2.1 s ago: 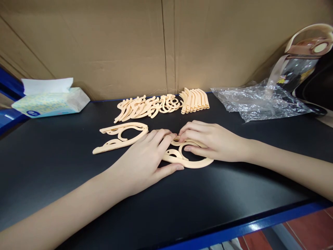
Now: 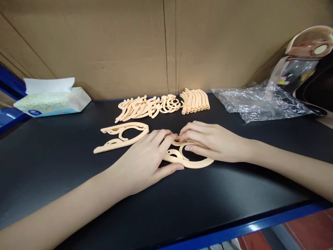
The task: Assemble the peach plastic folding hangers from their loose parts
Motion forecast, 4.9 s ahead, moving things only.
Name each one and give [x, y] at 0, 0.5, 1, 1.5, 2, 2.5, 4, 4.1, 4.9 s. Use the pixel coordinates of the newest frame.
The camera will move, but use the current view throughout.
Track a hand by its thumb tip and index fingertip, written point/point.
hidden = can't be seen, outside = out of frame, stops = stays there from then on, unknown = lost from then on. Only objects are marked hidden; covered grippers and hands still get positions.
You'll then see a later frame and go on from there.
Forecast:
peach folded hanger: [182, 155] [182, 155] [182, 155] [182, 155] [182, 155] [182, 155] [177, 150] stops
left hand: [184, 165]/[179, 142] [184, 165]/[178, 141] [184, 166]/[178, 141] [183, 165]/[178, 141] [184, 166]/[178, 142] [183, 166]/[179, 142] [183, 165]/[176, 132] [181, 163]/[177, 130] [182, 166]/[178, 127]
right hand: [187, 149]/[181, 145] [188, 145]/[181, 146] [187, 149]/[181, 146] [188, 146]/[181, 145] [187, 150]/[181, 146] [189, 168]/[180, 147] [186, 159]/[179, 125] [186, 142]/[188, 140] [186, 139]/[199, 148]

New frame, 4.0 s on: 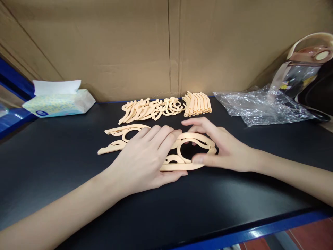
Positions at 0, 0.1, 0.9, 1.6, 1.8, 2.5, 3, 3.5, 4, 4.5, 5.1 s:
peach folded hanger: [180, 152] [180, 151] [180, 150] [152, 117] [122, 112] [123, 133] [123, 134] [123, 134] [119, 133] stops
left hand: [185, 168]/[179, 135] [183, 165]/[180, 133] [184, 168]/[182, 130] [156, 130]/[152, 101] [132, 127]/[123, 100] [125, 144]/[128, 120] [127, 141]/[131, 122] [124, 144]/[127, 121] [117, 140]/[122, 121] [118, 141]/[122, 121] [120, 145]/[121, 120]
right hand: [189, 161]/[182, 128] [189, 144]/[191, 142] [189, 142]/[202, 151] [197, 122]/[194, 136] [192, 130]/[192, 141] [188, 136]/[190, 147] [187, 138]/[190, 147] [187, 140]/[189, 148] stops

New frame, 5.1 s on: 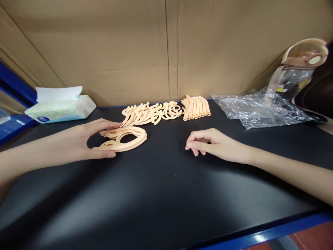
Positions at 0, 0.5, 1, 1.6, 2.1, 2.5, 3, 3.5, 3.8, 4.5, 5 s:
pair of long peach hanger arms: hidden hidden hidden [206, 104] [204, 106] [204, 100] [202, 90] [179, 137] [182, 142] [186, 149] [186, 149]
left hand: [120, 150]/[121, 125] [132, 136]/[134, 122] [175, 156]/[184, 149] [181, 156]/[188, 146] [180, 156]/[188, 145] [180, 157]/[188, 146] [180, 156]/[187, 143] [171, 142]/[171, 134] [171, 144]/[171, 141] [178, 155]/[179, 151] [177, 155]/[179, 149]
right hand: [187, 147]/[189, 153] [188, 147]/[188, 153] [188, 147]/[192, 154] [212, 96]/[212, 97] [202, 104]/[204, 100] unknown

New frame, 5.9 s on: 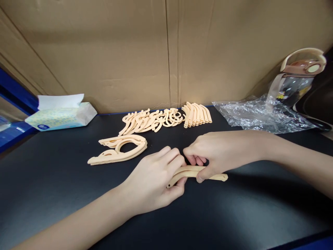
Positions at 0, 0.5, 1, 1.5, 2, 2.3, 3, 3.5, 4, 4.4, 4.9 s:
peach hanger hook: hidden hidden hidden hidden [175, 117] [174, 117] [172, 149] [169, 155] [168, 156] [170, 158] [170, 158]
left hand: [183, 175]/[183, 173] [182, 175]/[183, 173] [183, 175]/[185, 172] [184, 180]/[185, 170] [181, 180]/[178, 177] [180, 181]/[178, 176] [189, 189]/[182, 177] [195, 211]/[181, 220] [192, 209]/[178, 219] [194, 205]/[181, 212] [163, 143]/[158, 148]
right hand: [199, 180]/[203, 169] [197, 166]/[209, 165] [198, 159]/[206, 161] [195, 150]/[197, 152] [179, 119]/[179, 120] [179, 120]/[178, 123] [184, 154]/[186, 159] [176, 165]/[179, 165] [175, 167]/[178, 165] [185, 152]/[186, 153] [202, 146]/[196, 142]

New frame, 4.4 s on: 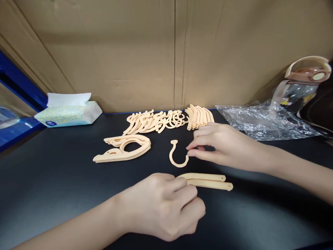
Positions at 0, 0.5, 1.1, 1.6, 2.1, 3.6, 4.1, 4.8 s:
short curved peach hanger clip: hidden hidden hidden [145, 127] [145, 125] [191, 155] [203, 149] [203, 149]
left hand: [197, 207]/[184, 214] [168, 144]/[163, 149] [146, 128]/[139, 134] [145, 129]/[140, 133] [142, 127]/[139, 131] [173, 153]/[171, 157] [143, 122]/[136, 127] [137, 131]/[130, 135]
right hand: [189, 154]/[189, 155] [206, 149]/[199, 145] [206, 149]/[199, 146] [205, 149]/[200, 146] [205, 149]/[200, 146] [203, 150]/[201, 150] [209, 138]/[210, 143] [209, 138]/[207, 142]

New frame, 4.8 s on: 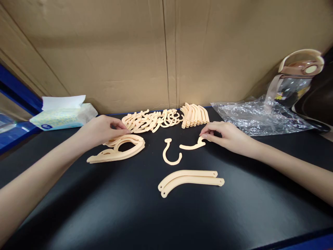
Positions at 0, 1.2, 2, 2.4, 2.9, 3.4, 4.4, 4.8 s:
short curved peach hanger clip: [194, 147] [184, 148] stops
short curved peach hanger clip: [133, 126] hidden [185, 159] [189, 166] [186, 165] [183, 157] [192, 149] [193, 149]
right hand: [201, 136]/[201, 139] [201, 138]/[198, 136] [197, 150]/[190, 144] [197, 155]/[189, 149] [197, 151]/[188, 144] [198, 150]/[190, 146] [204, 143]/[200, 144] [202, 143]/[199, 143]

